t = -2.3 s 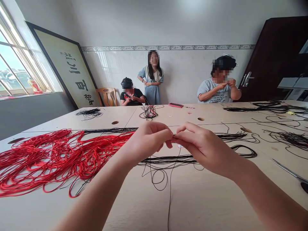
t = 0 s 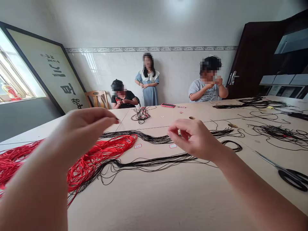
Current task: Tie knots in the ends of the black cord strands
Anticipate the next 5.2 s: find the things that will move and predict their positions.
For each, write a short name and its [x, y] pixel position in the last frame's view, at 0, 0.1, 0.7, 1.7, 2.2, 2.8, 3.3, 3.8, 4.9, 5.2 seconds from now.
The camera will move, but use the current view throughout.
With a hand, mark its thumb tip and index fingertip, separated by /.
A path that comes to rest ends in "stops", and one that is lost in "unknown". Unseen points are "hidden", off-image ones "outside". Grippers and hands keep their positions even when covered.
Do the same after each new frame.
single black cord strand: [126, 138] [140, 148] [152, 173] [152, 174] [157, 163] [162, 162] [163, 163] [164, 162] [139, 178] [142, 172]
right hand: [172, 135]/[173, 138] [170, 139]/[170, 143] [173, 149]/[167, 154] [170, 147]/[172, 155] [167, 130]/[161, 138] [166, 132]/[172, 140] [169, 128]/[168, 137] [172, 129]/[168, 138] [161, 142]/[159, 147] [163, 140]/[163, 143]

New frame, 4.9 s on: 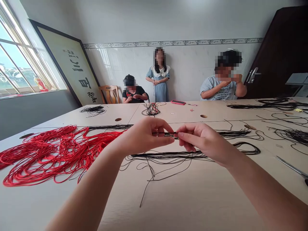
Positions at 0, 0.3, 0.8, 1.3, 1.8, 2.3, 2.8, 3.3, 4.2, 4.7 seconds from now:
single black cord strand: [156, 164] [159, 159] [171, 156] [168, 165] [168, 163] [167, 161] [161, 158] [158, 158] [159, 148] [168, 148]
left hand: [176, 139]/[174, 137] [159, 107]/[149, 99] [182, 127]/[177, 137] [175, 136]/[168, 145] [169, 136]/[167, 146] [174, 137]/[170, 147] [170, 127]/[169, 136] [171, 126]/[171, 136] [167, 126]/[166, 130] [172, 127]/[170, 130]
right hand: [178, 133]/[175, 137] [180, 131]/[179, 134] [177, 131]/[172, 131] [177, 138]/[173, 141] [177, 141]/[176, 145] [176, 135]/[173, 133] [177, 135]/[177, 135] [173, 133]/[173, 128] [186, 125]/[186, 128] [184, 132]/[181, 133]

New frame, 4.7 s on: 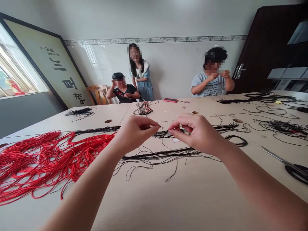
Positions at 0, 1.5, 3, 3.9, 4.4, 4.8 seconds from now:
single black cord strand: [159, 151] [159, 151] [161, 157] [162, 158] [162, 153] [165, 149]
left hand: [163, 128]/[162, 131] [165, 125]/[162, 131] [171, 134]/[169, 139] [171, 138]/[171, 143] [168, 125]/[166, 129] [168, 124]/[167, 127]
right hand: [175, 132]/[172, 134] [168, 135]/[170, 147] [172, 133]/[179, 141] [175, 134]/[183, 143] [168, 133]/[169, 136] [167, 127]/[163, 128]

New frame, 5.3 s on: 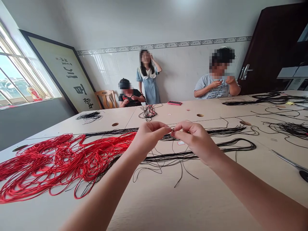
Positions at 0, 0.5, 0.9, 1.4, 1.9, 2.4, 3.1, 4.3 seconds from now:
single black cord strand: [169, 151] [170, 151] [168, 152] [169, 151] [170, 153] [168, 153] [168, 154] [150, 150]
left hand: [172, 129]/[170, 133] [171, 127]/[169, 133] [170, 130]/[169, 135] [172, 130]/[169, 135] [175, 133]/[174, 140] [174, 133]/[173, 143] [174, 134]/[173, 143] [143, 121]/[142, 125]
right hand: [173, 132]/[174, 137] [172, 129]/[172, 131] [172, 136]/[173, 138] [177, 130]/[178, 132] [176, 134]/[174, 136] [175, 134]/[176, 137] [176, 137]/[187, 139] [176, 142]/[178, 148]

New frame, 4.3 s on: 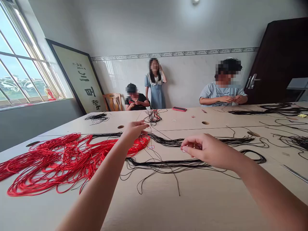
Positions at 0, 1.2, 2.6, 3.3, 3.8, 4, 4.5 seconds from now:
single black cord strand: [156, 154] [154, 151] [150, 146] [145, 147] [145, 147] [145, 148] [141, 150]
left hand: [151, 125]/[149, 128] [141, 119]/[141, 120] [146, 116]/[146, 119] [138, 115]/[137, 116] [141, 117]/[141, 119] [143, 118]/[142, 119] [129, 121]/[129, 121]
right hand: [183, 147]/[185, 154] [186, 156]/[186, 160] [218, 138]/[206, 95] [189, 128]/[202, 107] [190, 125]/[204, 105] [189, 125]/[202, 106] [212, 108]/[203, 107]

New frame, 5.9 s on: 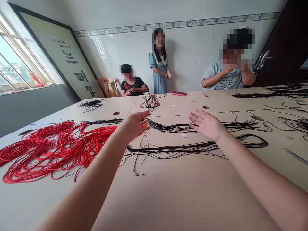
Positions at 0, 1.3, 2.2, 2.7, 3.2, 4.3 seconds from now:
single black cord strand: [146, 141] [166, 139] [164, 138] [156, 144] hidden [167, 145]
left hand: [147, 113]/[147, 113] [166, 114]/[165, 117] [166, 119]/[163, 126] [163, 116]/[164, 118] unknown
right hand: [200, 110]/[194, 108] [176, 119]/[172, 121] [185, 119]/[188, 122] [180, 120]/[175, 121] [210, 149]/[213, 153] [174, 146]/[173, 146]

